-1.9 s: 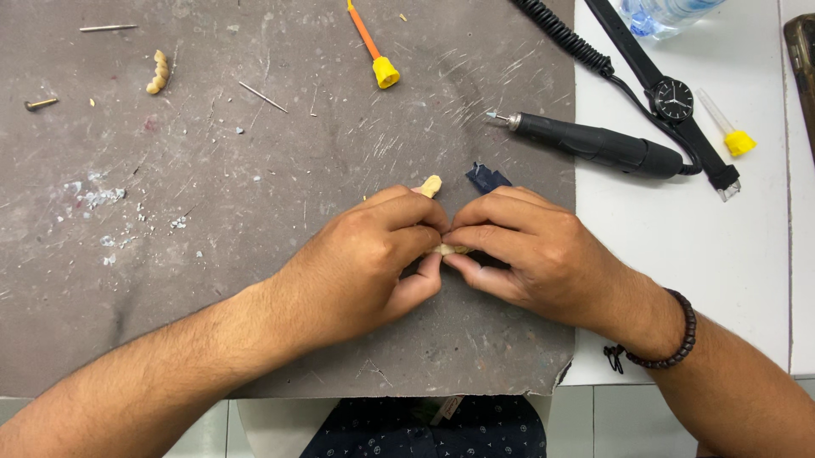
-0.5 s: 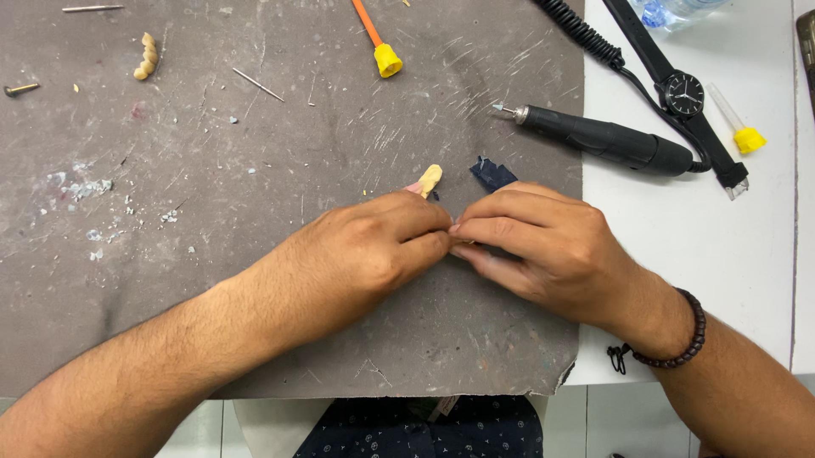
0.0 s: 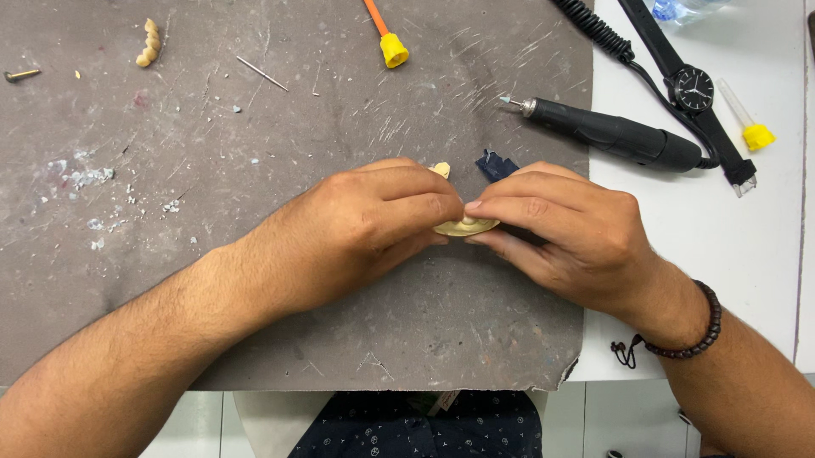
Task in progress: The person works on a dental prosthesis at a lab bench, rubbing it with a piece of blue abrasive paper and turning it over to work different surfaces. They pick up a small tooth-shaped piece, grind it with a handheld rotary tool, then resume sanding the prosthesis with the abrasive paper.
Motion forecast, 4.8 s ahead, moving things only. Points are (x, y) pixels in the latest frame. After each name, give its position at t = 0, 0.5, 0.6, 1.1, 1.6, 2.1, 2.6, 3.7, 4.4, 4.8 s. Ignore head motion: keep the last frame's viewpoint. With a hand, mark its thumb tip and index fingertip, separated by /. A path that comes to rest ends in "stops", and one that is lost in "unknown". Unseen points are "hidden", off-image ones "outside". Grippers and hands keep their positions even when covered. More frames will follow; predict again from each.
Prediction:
yellow horseshoe-shaped dental model: (452, 226) (444, 238) (443, 241) (409, 221) (415, 205) (421, 197) (419, 243) stops
dark blue paper piece: (495, 165) (495, 165) (497, 169) (487, 175) (391, 258) (412, 241) (441, 219) (401, 324) (438, 290) (437, 285)
small white tooth crown: (469, 219) hidden hidden hidden (442, 245) (441, 247) (510, 228) (469, 247) (467, 262) (457, 273)
left hand: (439, 252)/(453, 218) (420, 250)/(428, 236) (419, 261)/(421, 243) (462, 228)/(459, 145) (387, 265)/(426, 243) (398, 288)/(408, 264) (425, 213)/(455, 192) (368, 333)/(370, 308) (428, 297)/(423, 280) (429, 293)/(420, 282)
right hand: (472, 243)/(473, 207) (514, 176)/(510, 132) (509, 178)/(504, 127) (503, 182)/(512, 160) (446, 256)/(448, 231) (448, 258)/(448, 241) (524, 236)/(506, 221) (472, 253)/(475, 242) (468, 270)/(473, 256) (463, 284)/(466, 268)

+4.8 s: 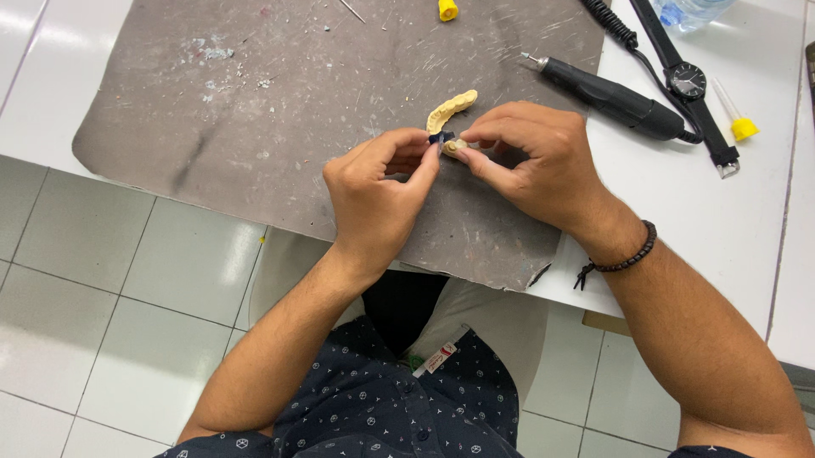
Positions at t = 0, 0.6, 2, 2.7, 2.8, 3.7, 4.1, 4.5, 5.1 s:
left hand: (434, 147)/(429, 134) (438, 151)/(434, 133) (438, 150)/(435, 129) (441, 154)/(437, 114) (443, 154)/(438, 116) (445, 157)/(440, 135) (447, 155)/(441, 130) stops
right hand: (461, 156)/(465, 139) (466, 161)/(468, 147) (466, 162)/(467, 149) (462, 164)/(466, 152) (463, 163)/(467, 148) (478, 150)/(476, 138) (464, 151)/(467, 136) stops

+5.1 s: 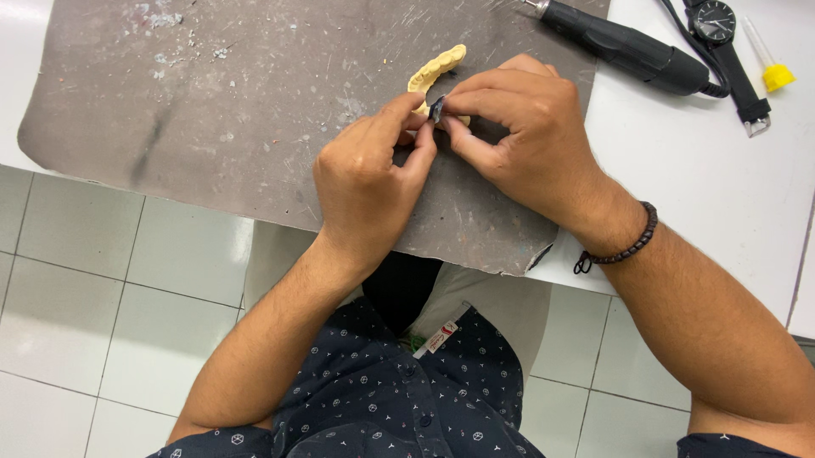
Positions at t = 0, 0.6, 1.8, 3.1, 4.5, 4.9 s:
yellow horseshoe-shaped dental model: (419, 84) (419, 83) (423, 79) (413, 105) (416, 102) (414, 91)
dark blue paper piece: (437, 111) (438, 109) (441, 103) (465, 90) (455, 89) (433, 106)
left hand: (427, 128)/(420, 97) (427, 127)/(420, 94) (428, 119)/(426, 109) (433, 136)/(410, 74) (435, 138)/(417, 78) (422, 121)/(418, 111)
right hand: (451, 123)/(455, 111) (450, 130)/(451, 116) (455, 123)/(454, 111) (459, 144)/(462, 105) (454, 137)/(450, 108) (450, 145)/(440, 123)

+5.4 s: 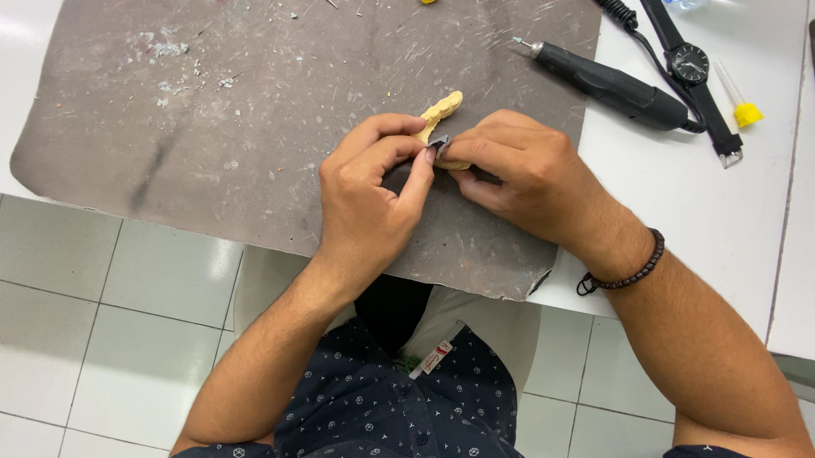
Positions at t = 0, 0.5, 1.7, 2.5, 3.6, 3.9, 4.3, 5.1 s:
dark blue paper piece: (439, 145) (453, 148) stops
left hand: (427, 153)/(425, 148) (435, 172)/(435, 142) (434, 169)/(436, 142) (433, 168)/(439, 139) (432, 167)/(444, 141) stops
right hand: (454, 174)/(446, 157) (458, 169)/(461, 151) stops

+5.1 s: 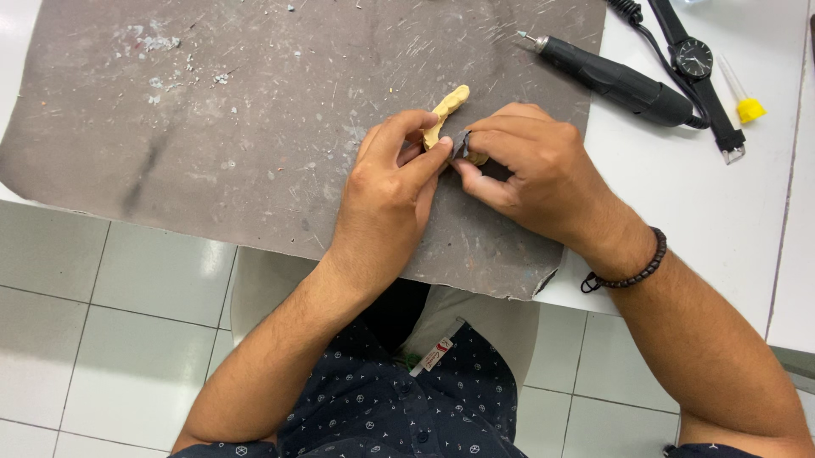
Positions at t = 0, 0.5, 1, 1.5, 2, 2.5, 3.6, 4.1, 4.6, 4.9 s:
yellow horseshoe-shaped dental model: (432, 131) (432, 123) (417, 29) stops
dark blue paper piece: (461, 145) (458, 151) (438, 138) stops
small white tooth crown: hidden (481, 127) (517, 144) (511, 115) (489, 72) (499, 120) (505, 149) stops
black handheld rotary tool: (614, 80) (614, 80) (614, 80) (614, 80) (598, 72) (573, 125) (581, 169) stops
left hand: (438, 167)/(454, 139) (434, 163)/(443, 138) (466, 147)/(500, 100) (500, 112)/(528, 83) (477, 88)/(496, 65) (483, 130)/(495, 112) (482, 159)/(495, 143) stops
right hand: (461, 165)/(468, 149) (490, 135)/(490, 120) (540, 140)/(538, 107) (527, 121)/(538, 72) (560, 55)/(577, 12) (540, 93)/(558, 56) (462, 191)/(555, 164) stops

